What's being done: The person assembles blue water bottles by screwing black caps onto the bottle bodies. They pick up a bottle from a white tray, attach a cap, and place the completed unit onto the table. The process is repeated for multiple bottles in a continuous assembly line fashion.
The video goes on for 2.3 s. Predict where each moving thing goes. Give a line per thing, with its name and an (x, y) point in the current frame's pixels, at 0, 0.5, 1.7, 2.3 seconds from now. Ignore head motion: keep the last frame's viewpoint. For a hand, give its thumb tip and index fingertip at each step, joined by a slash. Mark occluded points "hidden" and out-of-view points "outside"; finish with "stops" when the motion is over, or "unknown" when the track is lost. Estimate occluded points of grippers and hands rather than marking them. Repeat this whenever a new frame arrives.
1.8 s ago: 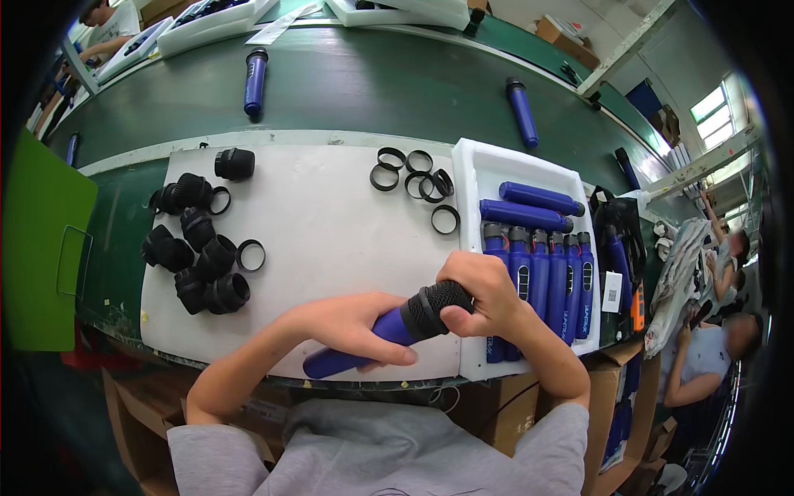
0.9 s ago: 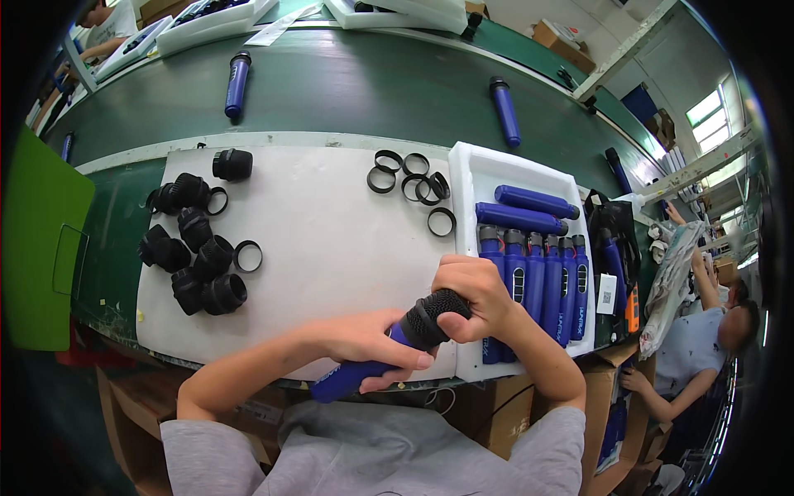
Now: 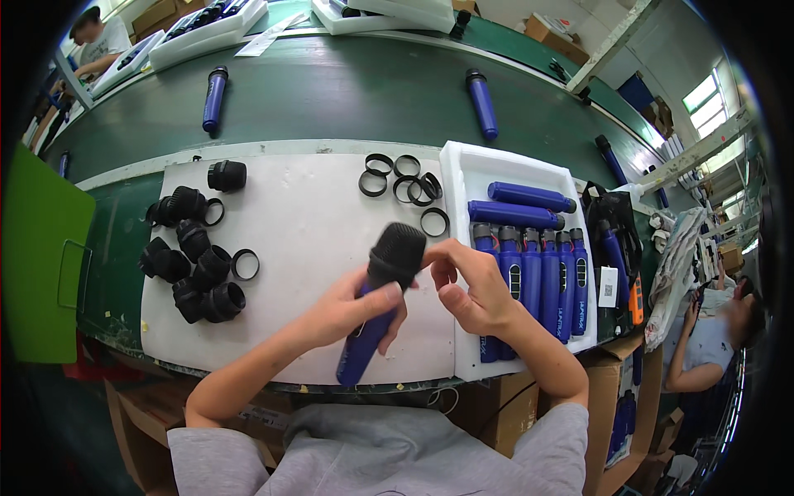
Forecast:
blue microphone with black mesh head: (377, 304) (360, 259) (480, 111) (502, 98)
left hand: (399, 288)/(412, 287) (318, 209)/(373, 214) (385, 271)/(379, 233) (382, 284)/(382, 252)
right hand: (428, 290)/(426, 266) (394, 337)/(408, 320) (475, 183)/(486, 181) (496, 119)/(515, 116)

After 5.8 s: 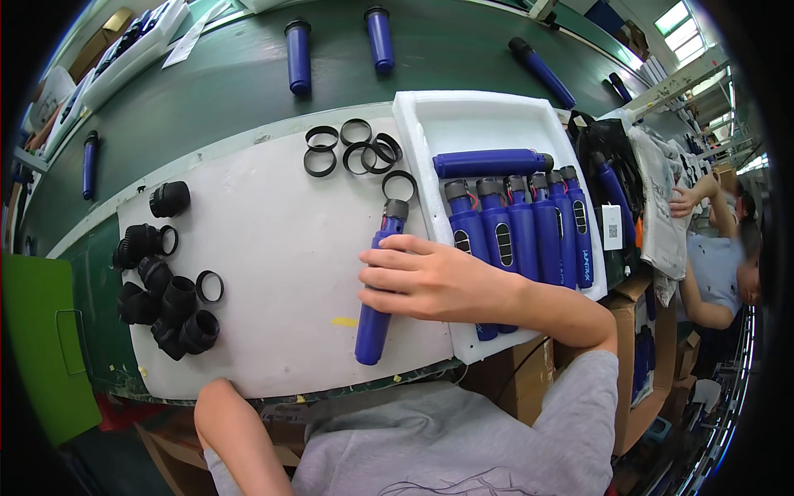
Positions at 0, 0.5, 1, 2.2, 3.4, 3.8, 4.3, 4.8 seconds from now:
blue microphone body: (380, 285) (392, 291) (392, 291) (350, 244) (360, 271) (342, 281) (321, 282) (317, 279)
black mesh microphone head: (198, 331) (198, 331) (198, 331) (198, 331) (196, 330) (395, 146) (386, 217) (380, 221)
black plastic ring: (398, 187) (396, 186) (398, 164) (395, 180) hidden hidden hidden hidden
right hand: (397, 298)/(370, 293) (400, 196)/(405, 179) (384, 169)/(390, 162) (397, 201)/(387, 140) (217, 336)/(180, 329) (404, 148)/(414, 118) (402, 218)/(394, 181) (392, 228)/(395, 189)

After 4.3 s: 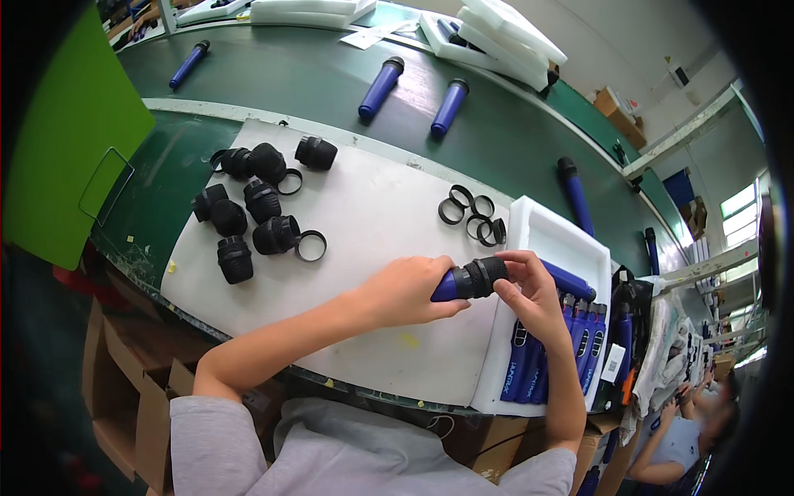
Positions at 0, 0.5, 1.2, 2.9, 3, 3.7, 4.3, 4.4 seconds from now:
blue microphone body: (407, 298) (410, 293) (409, 296) (409, 305) (409, 305) (408, 304) (409, 305) (420, 309)
black mesh microphone head: (481, 277) (479, 277) (477, 280) (480, 296) (479, 296) (481, 297) (479, 300) (485, 295)
left hand: (460, 308)/(444, 277) (452, 311)/(452, 267) (455, 308)/(452, 269) (456, 322)/(454, 282) (456, 322)/(455, 283) (452, 323)/(455, 281) (457, 327)/(454, 292) (463, 331)/(454, 308)
right hand: (495, 282)/(498, 255) (488, 286)/(498, 261) (492, 285)/(497, 261) (490, 315)/(494, 270) (489, 318)/(492, 272) (490, 309)/(494, 270) (485, 323)/(496, 282) (485, 336)/(498, 278)

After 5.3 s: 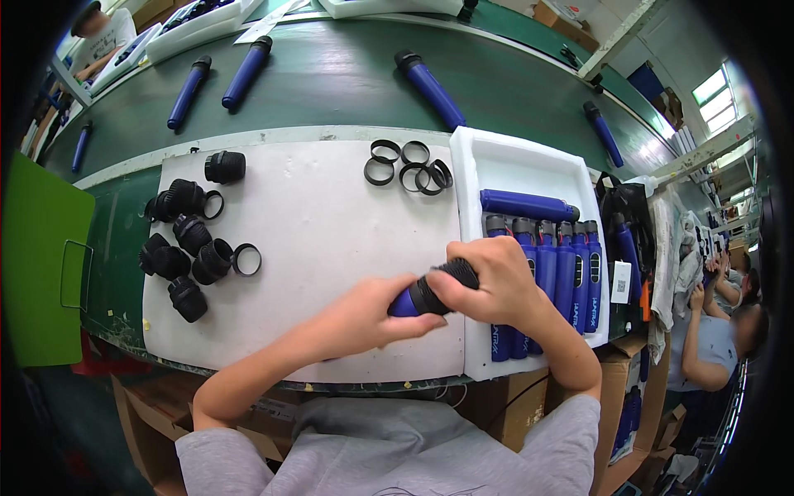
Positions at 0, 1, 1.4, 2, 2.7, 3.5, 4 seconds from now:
blue microphone body: (382, 316) (373, 323) (389, 296) (385, 308) (391, 296) (378, 299) (384, 304)
black mesh microphone head: (447, 285) (467, 294) (468, 261) (463, 270) (448, 261) (451, 268) (449, 278)
left hand: (443, 320)/(426, 313) (416, 351)/(394, 342) (430, 308)/(409, 284) (436, 320)/(414, 294) (429, 306)/(409, 286) (424, 314)/(402, 285) (428, 322)/(411, 299)
right hand: (430, 288)/(464, 279) (446, 308)/(476, 269) (452, 258)/(477, 255) (451, 265)/(478, 258) (440, 247)/(467, 261) (441, 260)/(465, 256) (440, 272)/(470, 264)

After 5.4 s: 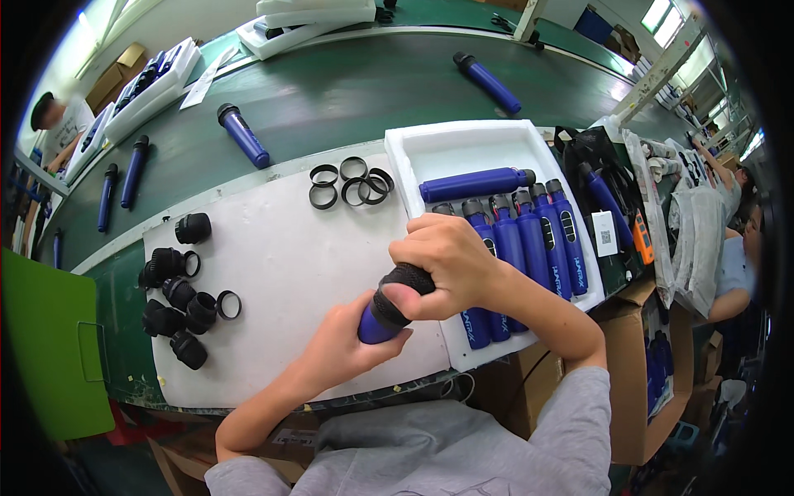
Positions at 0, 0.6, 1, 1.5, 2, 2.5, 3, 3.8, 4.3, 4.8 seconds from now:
blue microphone body: (368, 331) (336, 295) (334, 277) (348, 283) (347, 264) (343, 283) (321, 266) (335, 257) (361, 236) (463, 75)
black mesh microphone head: (402, 293) (299, 209) (261, 248) (268, 269) (277, 252) (278, 268) (261, 224) (265, 249) (287, 192) (448, 62)
left hand: (409, 336)/(395, 318) (342, 255)/(341, 236) (311, 263)/(318, 219) (279, 249)/(279, 244) (244, 229)/(276, 204) (278, 233)/(289, 236) (300, 249)/(329, 212) (324, 271)/(316, 212) (302, 265)/(329, 215) (368, 291)/(367, 257)
right hand: (393, 295)/(419, 271) (377, 269)/(395, 260) (380, 300)/(380, 259) (394, 305)/(385, 277) (386, 280)/(383, 246) (397, 300)/(385, 273) (369, 307)/(376, 283) (395, 261)/(385, 228) (384, 256)/(401, 222) (458, 88)/(481, 90)

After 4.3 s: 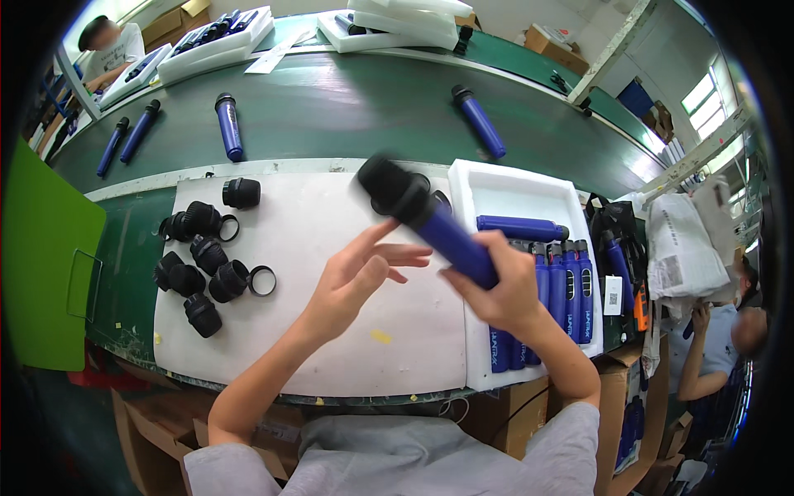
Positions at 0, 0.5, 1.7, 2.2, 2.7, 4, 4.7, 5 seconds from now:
blue microphone body: (462, 248) (525, 126) (433, 126) stops
blue microphone body: (522, 228) (522, 228) (384, 287) (364, 264) (384, 268) (369, 278) (370, 290) (366, 292)
black mesh microphone head: (395, 188) (514, 109) (422, 91) stops
black mesh microphone head: (228, 280) (228, 280) (228, 280) (228, 280) (228, 280) (466, 200) (432, 261) (429, 266)
black plastic ring: (443, 203) (443, 203) hidden (437, 207) (413, 236) hidden hidden hidden
left hand: (383, 260)/(406, 221) (403, 300)/(411, 269) (394, 259)/(433, 257) (394, 237)/(385, 249) (423, 279)/(396, 260) (415, 279)/(390, 258) (413, 301)/(401, 255) (419, 297)/(401, 257)
right hand: (443, 271)/(468, 245) (516, 135)/(535, 142) (421, 297)/(387, 288) (442, 204)/(449, 198) (417, 249)/(417, 192) (455, 228)/(475, 167) (435, 289)/(431, 237) (431, 290)/(434, 244)

